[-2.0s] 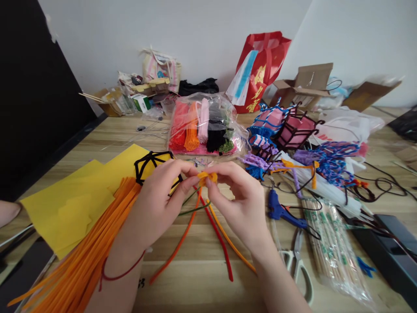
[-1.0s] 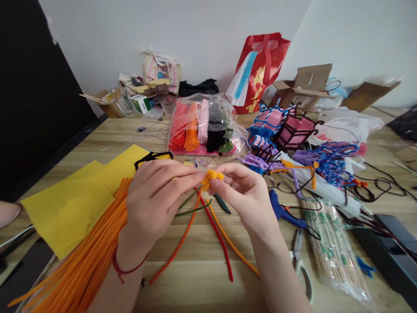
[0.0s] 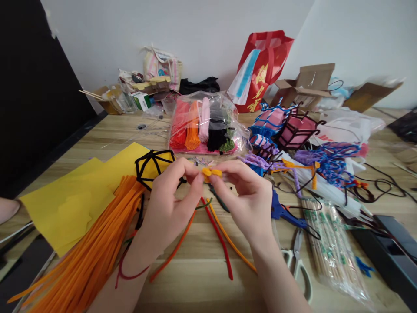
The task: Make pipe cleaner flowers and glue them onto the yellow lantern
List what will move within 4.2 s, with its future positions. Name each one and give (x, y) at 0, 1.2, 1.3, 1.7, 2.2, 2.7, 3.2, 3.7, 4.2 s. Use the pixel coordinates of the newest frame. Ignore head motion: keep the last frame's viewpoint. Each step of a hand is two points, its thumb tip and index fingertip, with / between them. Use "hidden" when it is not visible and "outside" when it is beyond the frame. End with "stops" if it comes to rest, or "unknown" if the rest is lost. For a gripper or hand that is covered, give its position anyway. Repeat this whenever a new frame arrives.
yellow-orange pipe cleaner flower: (211, 173) (208, 175) (209, 175) (211, 174) (204, 168) (206, 169) (200, 169) stops
left hand: (201, 175)/(200, 185) (200, 168)/(195, 180) (201, 172)/(198, 175) (199, 174)/(199, 177) (199, 168)/(191, 173) (196, 175)/(196, 176) (199, 172)/(201, 166) (197, 174)/(198, 176) (196, 172)/(196, 176)
right hand: (211, 177)/(211, 173) (209, 180)/(206, 177) (208, 178)/(210, 173) (207, 178)/(210, 173) (207, 181)/(206, 167) (209, 176)/(211, 170) (203, 178)/(206, 175) (206, 181)/(200, 180) (202, 180)/(203, 180)

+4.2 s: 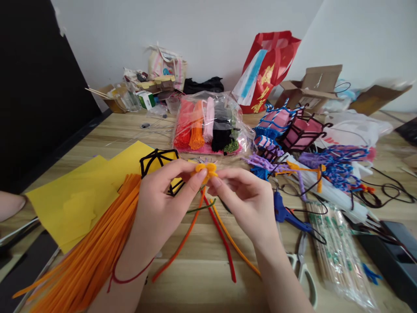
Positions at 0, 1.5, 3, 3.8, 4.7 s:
yellow-orange pipe cleaner flower: (207, 170) (208, 168) (216, 169) (219, 173) (219, 168)
left hand: (205, 173)/(204, 177) (203, 171)/(211, 171) (207, 171)/(201, 159) (203, 181)/(213, 184) (211, 177)/(215, 170)
right hand: (210, 180)/(211, 181) (208, 176)/(208, 189) (217, 172)/(218, 167) (220, 176)/(228, 173) (220, 169)/(224, 167)

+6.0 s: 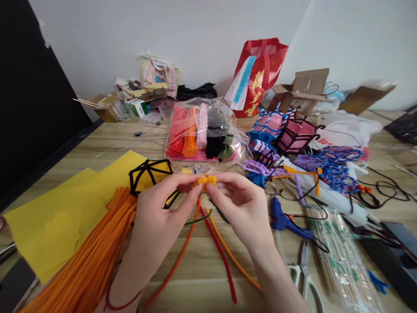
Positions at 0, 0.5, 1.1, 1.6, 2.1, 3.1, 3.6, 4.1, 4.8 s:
yellow-orange pipe cleaner flower: (207, 181) (210, 191) (210, 203) (214, 198) (214, 198) (211, 195) (210, 202) (212, 194) (214, 191)
left hand: (199, 188)/(202, 184) (195, 195)/(206, 191) (197, 198)/(206, 194) (206, 197)/(209, 191) (210, 197)/(205, 199) (203, 195)/(203, 187) (199, 199)/(200, 206) (199, 189)/(201, 196) (195, 194)/(202, 189)
right hand: (206, 188)/(208, 180) (212, 195)/(221, 183) (210, 202)/(213, 193) (220, 188)/(213, 190) (219, 184)/(213, 195) (221, 184)/(205, 188) (216, 191)/(207, 195) (221, 179)/(208, 186) (216, 172)/(211, 186)

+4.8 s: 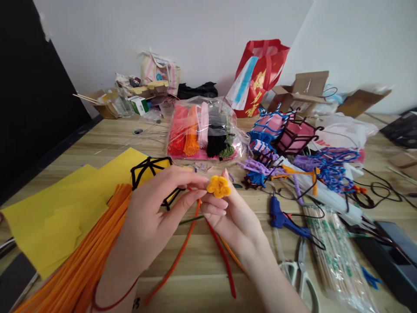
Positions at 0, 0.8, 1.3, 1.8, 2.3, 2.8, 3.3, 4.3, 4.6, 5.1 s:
yellow-orange pipe cleaner flower: (219, 187) (221, 189) (216, 195) (216, 191) (217, 188) (216, 184) (214, 181) (213, 192) (214, 195) (220, 183)
left hand: (200, 190)/(207, 185) (202, 193)/(213, 192) (202, 191)/(208, 189) (199, 191)/(210, 191) (195, 193)/(212, 194) (195, 189)/(207, 189) (205, 188)/(214, 178) (210, 189)/(217, 187) (213, 190)/(217, 189) (214, 192)/(213, 187)
right hand: (221, 169)/(216, 183) (216, 175)/(220, 189) (208, 172)/(210, 192) (206, 171)/(210, 186) (207, 168)/(211, 185) (213, 165)/(211, 186) (213, 180)/(213, 178) (211, 193)/(219, 192) (211, 195)/(221, 192) (218, 184)/(219, 179)

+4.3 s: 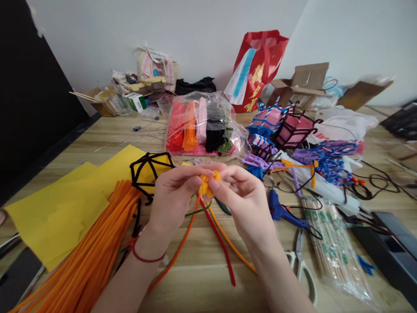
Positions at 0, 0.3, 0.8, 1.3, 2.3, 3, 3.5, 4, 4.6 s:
yellow-orange pipe cleaner flower: (208, 182) (209, 184) (215, 173) (212, 185) (211, 175) (213, 177) (214, 177) (211, 181) (210, 180)
left hand: (206, 179)/(212, 176) (207, 179)/(212, 178) (210, 182)/(209, 177) (211, 187)/(215, 180) (204, 181)/(204, 166) (211, 179)/(210, 177) (210, 180)/(213, 176) (207, 185)/(212, 180) (207, 183)/(208, 181)
right hand: (206, 182)/(215, 182) (207, 184)/(216, 182) (213, 174)/(214, 170) (210, 181)/(215, 184) (212, 172)/(214, 174) (210, 182)/(217, 176) (211, 181)/(219, 176) (205, 187)/(213, 180) (206, 180)/(212, 179)

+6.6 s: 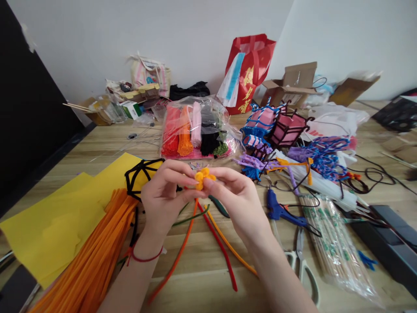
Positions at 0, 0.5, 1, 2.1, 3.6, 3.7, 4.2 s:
yellow-orange pipe cleaner flower: (204, 178) (195, 179) (191, 177) (192, 179) (192, 174) (189, 171) (191, 177)
left hand: (202, 191)/(193, 184) (188, 174)/(190, 175) (191, 175)/(191, 164) (190, 182)/(183, 168) (190, 177)/(186, 161) (190, 175)/(184, 159) (191, 180)/(183, 159)
right hand: (199, 182)/(204, 175) (194, 187)/(199, 175) (194, 190)/(193, 172) (198, 187)/(199, 185) (197, 182)/(193, 184) (193, 182)/(193, 181) (196, 184)/(194, 184)

